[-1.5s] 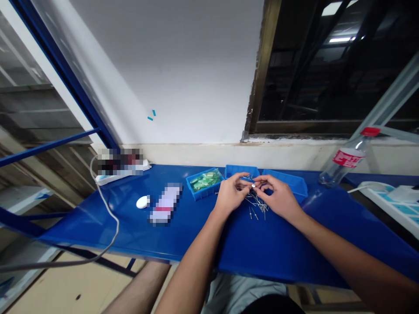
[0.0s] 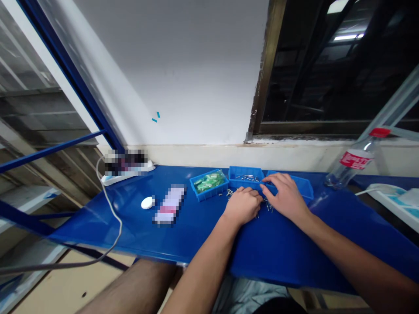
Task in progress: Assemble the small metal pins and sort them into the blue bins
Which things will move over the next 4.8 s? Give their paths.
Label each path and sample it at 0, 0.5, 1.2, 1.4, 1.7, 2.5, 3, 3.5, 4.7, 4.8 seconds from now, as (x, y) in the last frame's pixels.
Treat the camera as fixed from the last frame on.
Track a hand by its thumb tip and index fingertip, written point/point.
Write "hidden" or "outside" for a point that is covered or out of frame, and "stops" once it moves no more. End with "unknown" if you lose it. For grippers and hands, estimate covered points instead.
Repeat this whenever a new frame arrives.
left hand: (260, 205)/(260, 204) (257, 191)/(258, 186) (259, 188)/(259, 183) (263, 188)/(252, 174) (257, 188)/(250, 170) (255, 187)/(253, 172) (262, 189)/(254, 172) (250, 189)/(254, 186) (252, 192)/(255, 179) (253, 193)/(256, 179)
right hand: (264, 186)/(263, 184) (262, 187)/(260, 184) (260, 191)/(259, 184) (262, 188)/(261, 185) (258, 191)/(257, 188) (258, 188)/(256, 190) (257, 189)/(257, 192) stops

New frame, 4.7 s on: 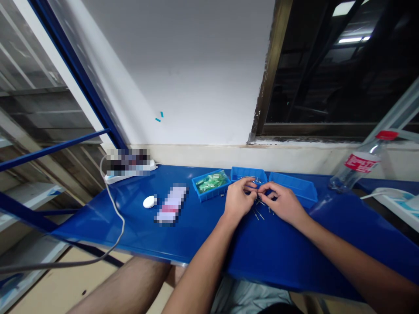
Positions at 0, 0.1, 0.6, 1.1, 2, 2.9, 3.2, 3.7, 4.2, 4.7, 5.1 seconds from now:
small metal pin: (257, 190) (257, 190) (260, 187) (259, 185) (258, 186) (261, 182) hidden hidden hidden hidden hidden
left hand: (254, 193)/(257, 181) (254, 194)/(258, 180) (258, 187)/(257, 178) (259, 185)/(257, 180) (259, 183)/(253, 187) (244, 190)/(255, 182) (241, 176)/(245, 173) (236, 171)/(241, 170) (239, 171)/(244, 174) stops
right hand: (260, 194)/(260, 193) (261, 194)/(260, 194) (262, 196)/(261, 191) (262, 187)/(261, 189) (258, 191)/(256, 194) (262, 182)/(261, 190) (255, 194)/(253, 194) (246, 210)/(242, 208) (247, 208)/(247, 207) (248, 207)/(250, 208) (250, 202)/(249, 202)

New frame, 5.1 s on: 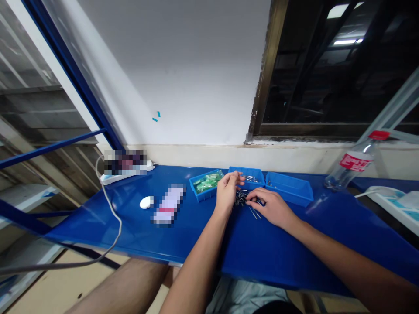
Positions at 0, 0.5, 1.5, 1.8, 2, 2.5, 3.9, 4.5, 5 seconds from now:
small metal pin: (247, 200) (254, 187) (254, 189) (254, 189) (255, 189) (255, 189) hidden hidden hidden
left hand: (237, 171)/(243, 175) (256, 189)/(255, 185) (252, 192)/(256, 188) (250, 193)/(257, 187) (254, 189)/(257, 187) (255, 193)/(258, 188) (256, 203)/(255, 192) (247, 198)/(251, 196) (251, 193)/(255, 191)
right hand: (247, 201)/(247, 202) (255, 190)/(258, 188) (258, 190)/(256, 189) (255, 192)/(257, 191) (256, 193)/(256, 189) (258, 191)/(256, 189) (266, 187)/(266, 183) (254, 196)/(250, 193) (258, 194)/(254, 190)

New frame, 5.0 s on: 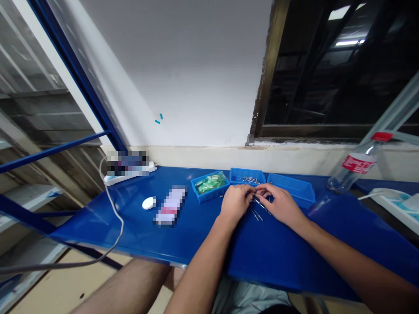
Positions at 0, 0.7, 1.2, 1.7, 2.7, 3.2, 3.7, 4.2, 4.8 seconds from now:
small metal pin: (255, 192) (258, 188) (257, 189) (257, 189) (257, 194) (256, 188) (261, 183) (261, 187) (259, 188)
left hand: (252, 194)/(257, 192) (258, 188)/(257, 186) (255, 190)/(257, 188) (255, 190)/(255, 182) (257, 198)/(257, 182) (256, 187)/(251, 176) (251, 187)/(251, 182) (253, 202)/(256, 197) (248, 198)/(253, 197)
right hand: (259, 196)/(256, 191) (260, 194)/(259, 188) (259, 192)/(258, 193) (260, 197)/(258, 191) (259, 192)/(260, 196) (257, 191)/(257, 199) (264, 182)/(261, 186) (263, 182)/(261, 191) (261, 187)/(260, 194)

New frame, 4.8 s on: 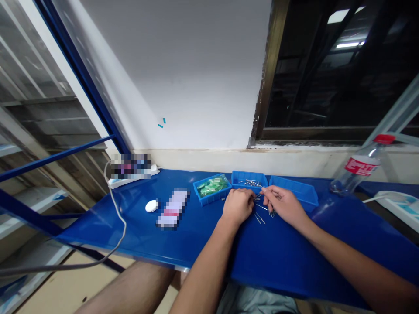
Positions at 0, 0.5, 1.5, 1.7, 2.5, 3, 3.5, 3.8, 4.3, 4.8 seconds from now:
left hand: (251, 201)/(255, 200) (253, 197)/(259, 192) (255, 194)/(260, 191) (254, 195)/(261, 193) (258, 196)/(255, 181) (258, 197)/(257, 180) (249, 184)/(247, 175) (246, 181)/(245, 175) (248, 183)/(247, 177) (251, 186)/(251, 179)
right hand: (263, 190)/(262, 197) (262, 196)/(260, 195) (261, 193)/(261, 194) (262, 196)/(260, 197) (260, 197)/(259, 196) (262, 191)/(264, 198) (259, 191)/(257, 196) (256, 194)/(256, 200) (252, 211)/(244, 211) (251, 210)/(246, 211)

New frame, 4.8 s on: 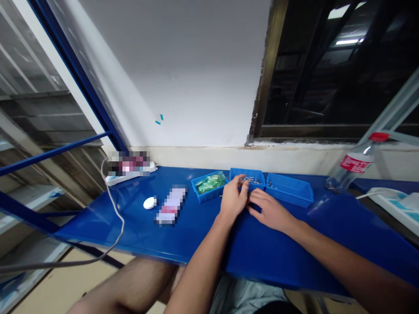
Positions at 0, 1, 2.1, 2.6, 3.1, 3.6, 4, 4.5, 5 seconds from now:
small metal pin: hidden (256, 189) (257, 190) (256, 188) (267, 183) hidden hidden hidden hidden
left hand: (249, 183)/(248, 176) (258, 198)/(262, 191) (258, 191)/(260, 192) (253, 193)/(257, 185) (252, 191)/(255, 182) (278, 216)/(278, 213) (250, 203)/(257, 203) (246, 192)/(251, 186) (256, 191)/(257, 185)
right hand: (248, 207)/(244, 208) (257, 190)/(257, 189) (259, 192)/(258, 190) (258, 192)/(260, 190) (270, 186)/(267, 183) (271, 185)/(269, 184) (267, 187)/(265, 189) (259, 194)/(257, 197) (258, 194)/(258, 188)

